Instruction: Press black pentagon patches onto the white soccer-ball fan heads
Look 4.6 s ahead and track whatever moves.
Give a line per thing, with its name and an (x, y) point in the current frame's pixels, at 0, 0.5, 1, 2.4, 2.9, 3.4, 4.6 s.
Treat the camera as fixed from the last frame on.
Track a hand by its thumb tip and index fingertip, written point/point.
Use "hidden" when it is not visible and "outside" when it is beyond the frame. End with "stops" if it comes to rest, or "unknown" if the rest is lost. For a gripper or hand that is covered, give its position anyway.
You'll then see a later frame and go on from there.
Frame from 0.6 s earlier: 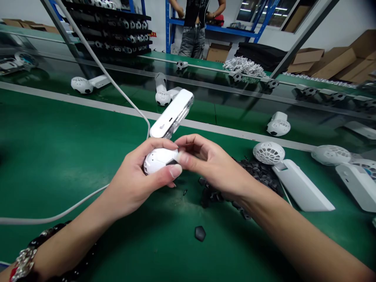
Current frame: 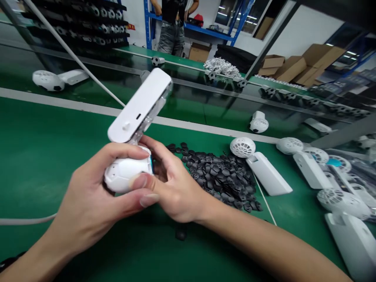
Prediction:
white soccer-ball handheld fan: (134, 132) (140, 127) (137, 122) (145, 156) (152, 169) (169, 172) (164, 160)
black pentagon patch: (144, 168) (147, 171) (151, 175) hidden hidden hidden hidden
left hand: (156, 184)/(145, 160) (158, 174)/(152, 157) (149, 165)/(139, 133) (151, 195)/(160, 162) (145, 200)/(156, 161) (168, 193)/(155, 165) unknown
right hand: (118, 183)/(132, 133) (135, 171)/(137, 135) (175, 220)/(177, 225) unknown

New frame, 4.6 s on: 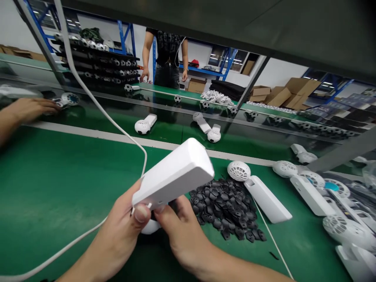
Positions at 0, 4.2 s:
white soccer-ball handheld fan: (167, 184) (259, 150)
white soccer-ball handheld fan: (259, 192) (151, 230)
right hand: (145, 201)/(146, 190) (190, 187)/(186, 182)

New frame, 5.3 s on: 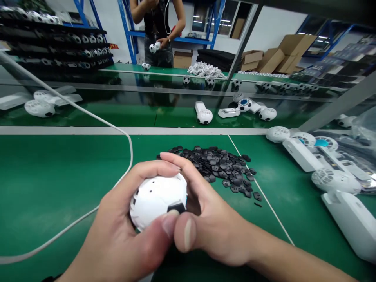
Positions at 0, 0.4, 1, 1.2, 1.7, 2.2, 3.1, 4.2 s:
white soccer-ball handheld fan: (157, 208) (162, 224) (139, 213) (138, 212) (146, 222) (157, 225) (164, 231) hidden
black pentagon patch: (176, 208) (183, 235) (142, 184) (142, 166) (160, 171) (163, 171) (168, 178) hidden
black pentagon patch: hidden hidden hidden (189, 196) (179, 183) (175, 189) (170, 201) hidden
right hand: (168, 228)/(162, 154) (164, 247)/(144, 173) (188, 178)/(186, 173) (189, 196)/(191, 197) (179, 183)/(173, 185) (176, 186)/(166, 190) (159, 212)/(165, 162) (191, 181)/(190, 188)

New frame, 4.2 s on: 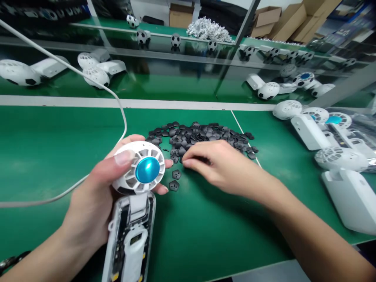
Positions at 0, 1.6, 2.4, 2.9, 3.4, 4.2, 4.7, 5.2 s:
white soccer-ball handheld fan: hidden hidden (130, 245) (63, 236) hidden hidden hidden hidden
black pentagon patch: (183, 161) hidden hidden hidden hidden hidden hidden (73, 127)

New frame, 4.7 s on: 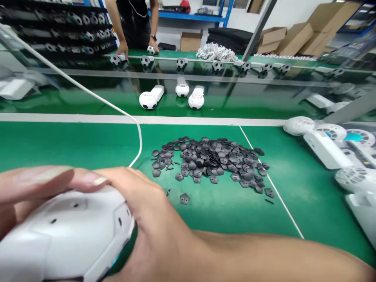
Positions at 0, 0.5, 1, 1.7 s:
white soccer-ball handheld fan: (57, 203) (86, 169) (137, 194) (135, 207)
black pentagon patch: (93, 184) (121, 151) (135, 135) (144, 145)
black pentagon patch: hidden hidden (176, 176) (157, 152)

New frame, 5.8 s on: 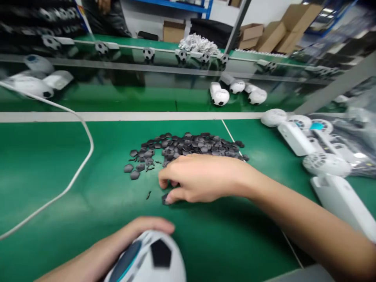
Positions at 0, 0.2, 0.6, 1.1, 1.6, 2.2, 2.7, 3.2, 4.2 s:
white soccer-ball handheld fan: hidden hidden (113, 211) (118, 217) (117, 224) (110, 228) (112, 222) (115, 189) (141, 127)
black pentagon patch: (166, 199) (157, 188) (132, 158) (126, 174) hidden hidden hidden (117, 166) hidden
right hand: (170, 197)/(172, 196) (173, 200)/(170, 205) (136, 155)/(126, 158) (129, 179)/(107, 183) (142, 172)/(135, 186) (113, 204)/(118, 156) (120, 200)/(101, 160) (97, 201)/(120, 148) (164, 177)/(165, 144)

